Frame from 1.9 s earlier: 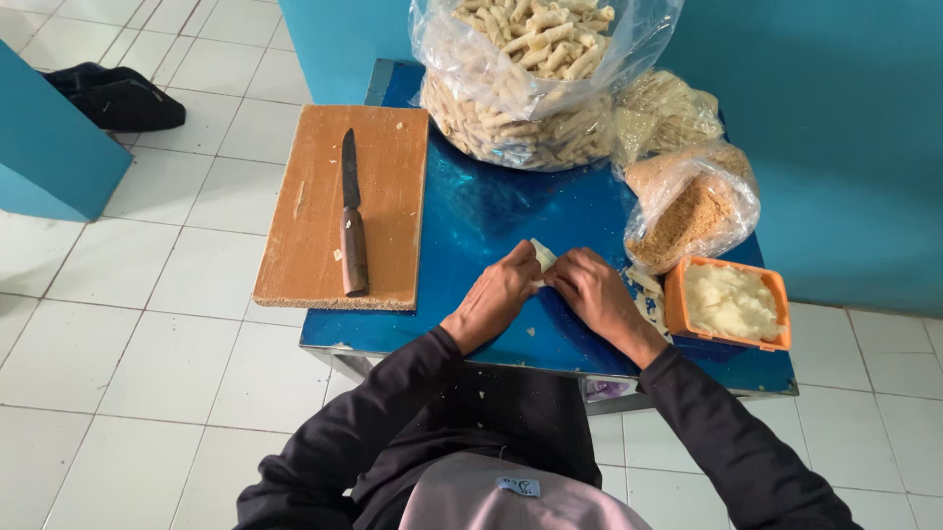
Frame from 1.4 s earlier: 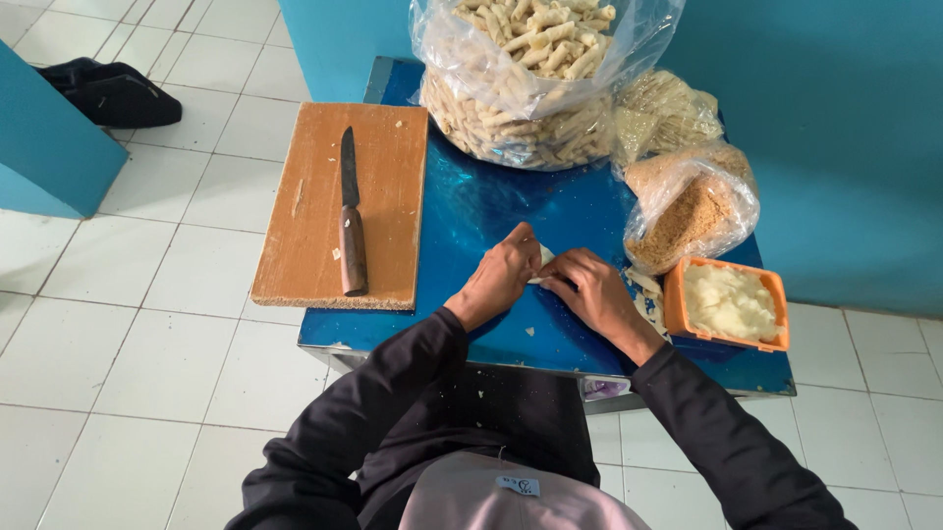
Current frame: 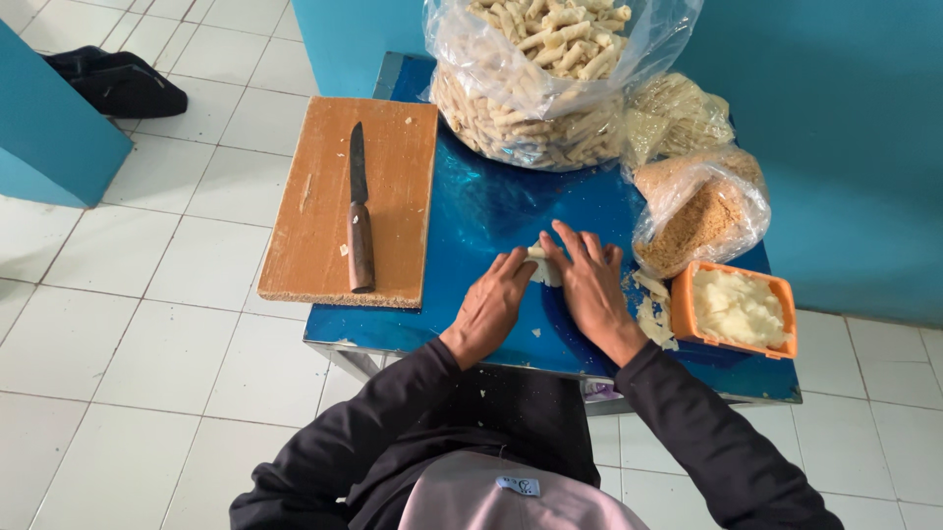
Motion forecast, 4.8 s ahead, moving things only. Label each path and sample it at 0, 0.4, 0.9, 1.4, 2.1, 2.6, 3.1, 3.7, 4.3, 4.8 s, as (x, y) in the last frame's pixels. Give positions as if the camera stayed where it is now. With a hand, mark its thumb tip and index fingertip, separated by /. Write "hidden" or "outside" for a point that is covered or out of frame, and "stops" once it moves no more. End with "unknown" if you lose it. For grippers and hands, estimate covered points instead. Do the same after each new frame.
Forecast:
small pastry wrapper roll: (538, 253) (544, 243) (577, 223) hidden hidden hidden hidden hidden hidden hidden
thin triangular pastry wrapper: (545, 272) (545, 272) (545, 272) (545, 272) (549, 310) (524, 304) (524, 304) (530, 307) (536, 311) (540, 315)
torn pastry wrapper scrap: hidden hidden hidden hidden (631, 280) (615, 285) (614, 318) (575, 315) hidden hidden
left hand: (511, 290)/(532, 263) (510, 297)/(533, 266) (511, 293)/(533, 267) (518, 266)/(518, 260) (527, 296)/(528, 270) (622, 298)/(617, 264) (618, 313)/(607, 312) (586, 306)/(588, 295) (524, 309)/(517, 294) (514, 309)/(508, 304)
right hand: (570, 270)/(544, 237) (549, 257)/(539, 212) (581, 221)/(574, 199) (665, 130)/(660, 117) (654, 275)/(661, 272) (640, 281)/(634, 274) (647, 289)/(638, 277) (596, 303)/(587, 277) (534, 317)/(548, 301) (682, 350)/(692, 328)

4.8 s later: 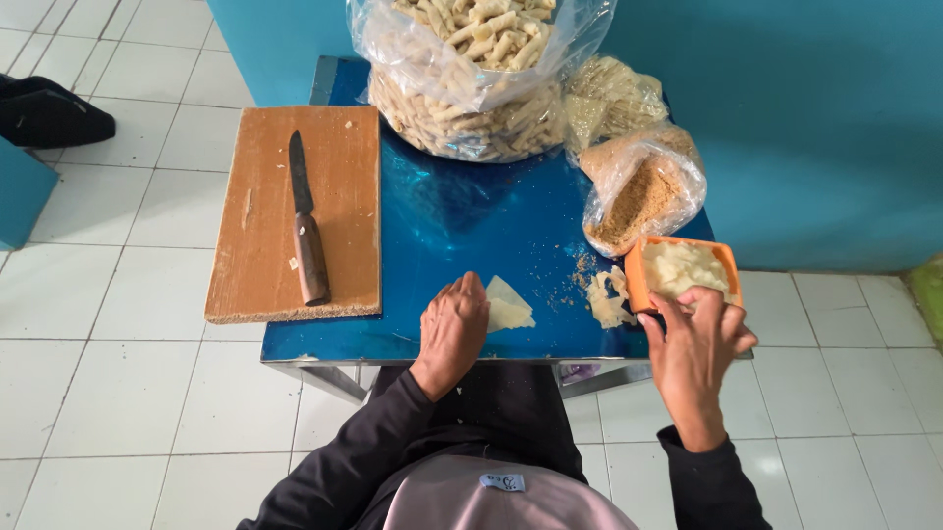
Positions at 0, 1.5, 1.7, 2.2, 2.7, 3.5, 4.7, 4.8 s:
left hand: (480, 302)/(473, 299) (484, 317)/(484, 305) (486, 316)/(468, 299) (482, 315)/(470, 306) (480, 315)/(471, 304) (480, 304)/(473, 294) (502, 336)/(502, 308) (499, 325)/(503, 307)
right hand: (644, 322)/(650, 300) (625, 219)/(622, 232) (610, 231)/(620, 245) (557, 267)/(560, 268) (546, 318)/(502, 303) (542, 304)/(542, 294) (524, 312)/(527, 309) (524, 304)/(529, 301)

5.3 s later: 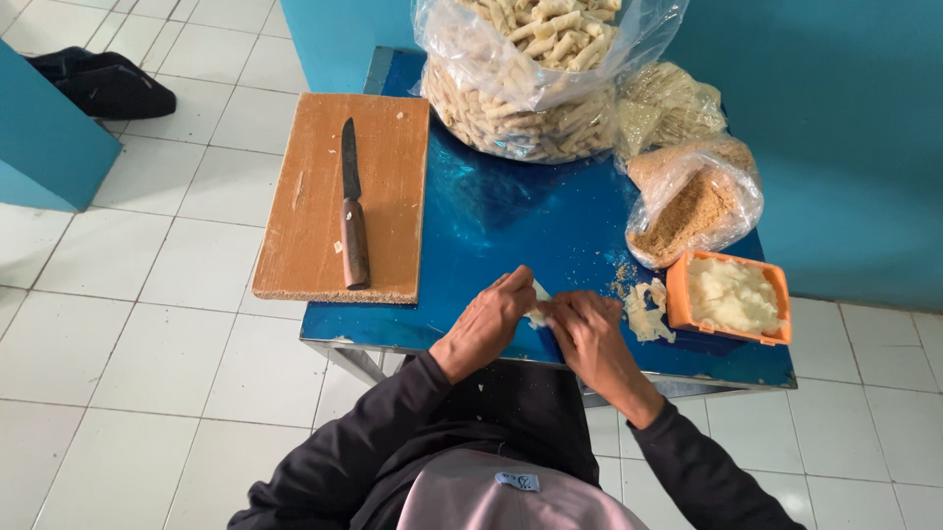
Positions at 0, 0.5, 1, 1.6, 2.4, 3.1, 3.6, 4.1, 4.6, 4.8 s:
thin triangular pastry wrapper: (538, 303) (537, 301) (533, 295) (530, 293) (528, 274) hidden hidden hidden hidden hidden
clear plastic bag of pastry wrappers: (670, 106) (670, 106) (670, 106) (670, 106) (670, 106) (670, 106) (670, 111) (663, 108) (690, 103) (692, 108)
left hand: (526, 304)/(521, 307) (525, 301)/(530, 302) (524, 309)/(536, 292) (530, 304)/(531, 290) (502, 280)/(504, 246) (610, 310)/(585, 248) (607, 212)/(619, 187) (623, 143)/(634, 112) (673, 106)/(673, 78) (669, 80)/(667, 79)
right hand: (550, 322)/(543, 306) (542, 307)/(549, 302) (540, 305)/(543, 296) (542, 302)/(542, 291) (550, 290)/(536, 264) outside (630, 117)/(639, 83) (688, 84)/(694, 76) (732, 78)/(737, 84) (739, 79)/(741, 82)

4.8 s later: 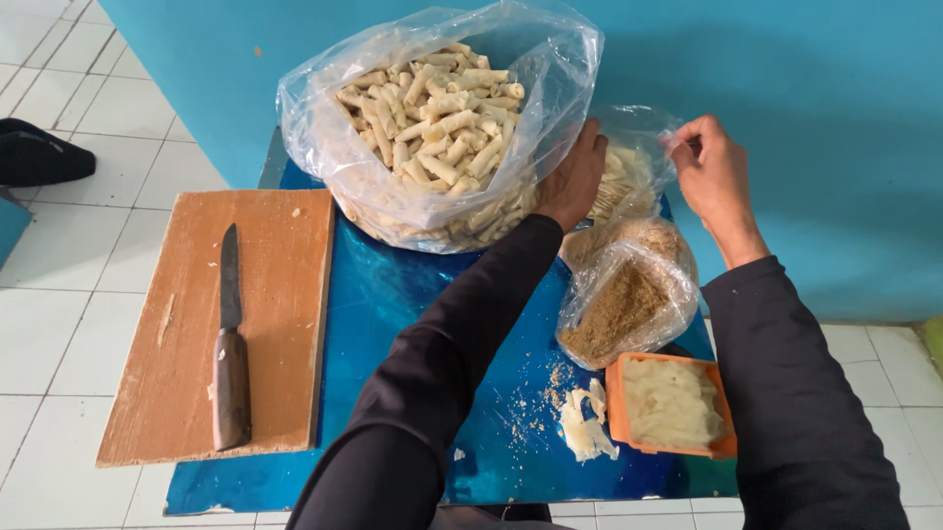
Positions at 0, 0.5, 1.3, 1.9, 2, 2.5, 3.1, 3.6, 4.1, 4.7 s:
clear plastic bag of pastry wrappers: (625, 168) (624, 174) (617, 175) (588, 162) (600, 164) (597, 179) stops
stack of pale yellow pastry wrappers: hidden hidden (592, 183) (570, 207) (548, 236) (418, 343) (432, 373) (429, 385) (409, 399) (399, 397)
thin triangular pastry wrapper: hidden hidden hidden hidden hidden hidden hidden (433, 360) (487, 329) (468, 345)
left hand: (600, 140)/(598, 136) (599, 162)/(608, 144) (602, 157)/(599, 122) (546, 190)/(561, 178) (520, 218)/(542, 202) (406, 331)/(429, 294) (419, 364)/(439, 342) (407, 372)/(432, 340) (413, 380)/(423, 363) (402, 378)/(389, 348)
right hand: (669, 137)/(671, 140) (674, 146)/(673, 144) (659, 144)/(658, 146) (607, 135)/(609, 135) (565, 173)/(561, 163) (422, 356)/(438, 305) (458, 370)/(475, 327) (455, 363)/(454, 357) (515, 316)/(503, 313) (497, 350)/(479, 325)

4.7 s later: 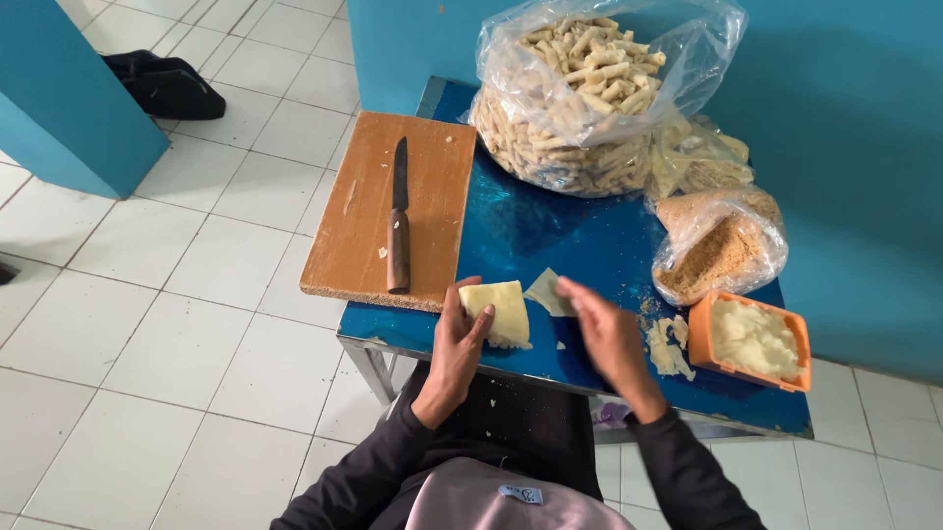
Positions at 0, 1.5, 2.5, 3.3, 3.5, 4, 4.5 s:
stack of pale yellow pastry wrappers: (498, 312) (475, 304) stops
left hand: (493, 306)/(482, 282) (557, 345)/(542, 299) (555, 332)/(540, 309) (517, 306)/(524, 283) (520, 299)/(532, 281) (524, 296)/(536, 264) (525, 302)/(534, 256)
right hand: (575, 303)/(561, 279) (583, 314)/(546, 283) (621, 307)/(590, 287) (688, 275)/(685, 286) (595, 285)/(599, 283) (579, 315)/(547, 296) (573, 333)/(563, 318)

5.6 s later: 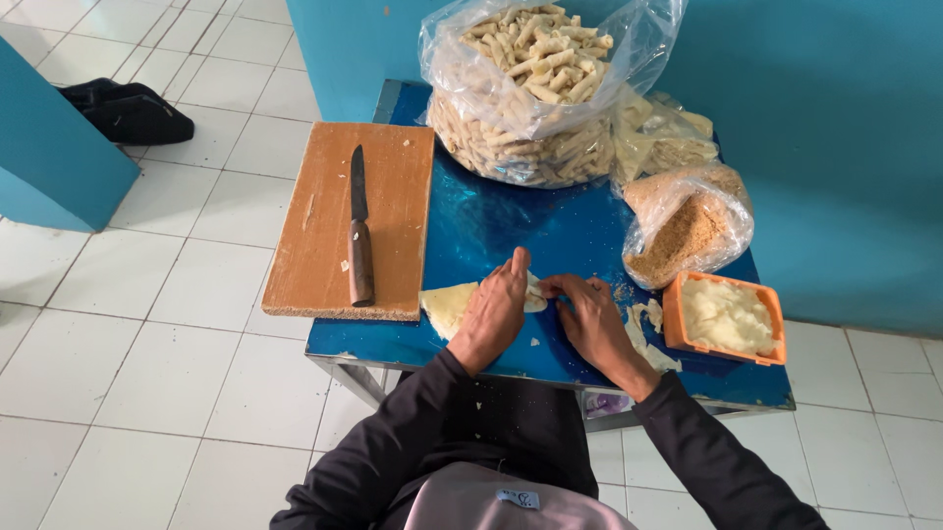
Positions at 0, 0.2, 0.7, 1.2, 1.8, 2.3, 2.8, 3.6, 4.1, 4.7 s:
stack of pale yellow pastry wrappers: (446, 308) (446, 308) (446, 308) (446, 308) (446, 308) (446, 308) (446, 308) (446, 308) (464, 321) (504, 339)
thin triangular pastry wrapper: (535, 293) (533, 293) (527, 285) (525, 289) (527, 282) (526, 278) (524, 271) (516, 262) hidden hidden
left hand: (508, 293)/(522, 254) (519, 305)/(525, 270) (509, 282)/(516, 275) (511, 292)/(513, 286) (505, 284)/(510, 283) (504, 280)/(509, 275) (502, 269)/(507, 267) (474, 315)/(449, 293) (488, 307)/(467, 280) (498, 305)/(487, 283)
right hand: (559, 305)/(546, 285) (548, 309)/(542, 295) (535, 284)/(535, 280) (528, 296)/(529, 290) (528, 293)/(532, 282) (530, 289)/(531, 274) (551, 282)/(529, 270) (518, 267)/(517, 240) (592, 164)/(569, 136) (529, 327)/(539, 276)

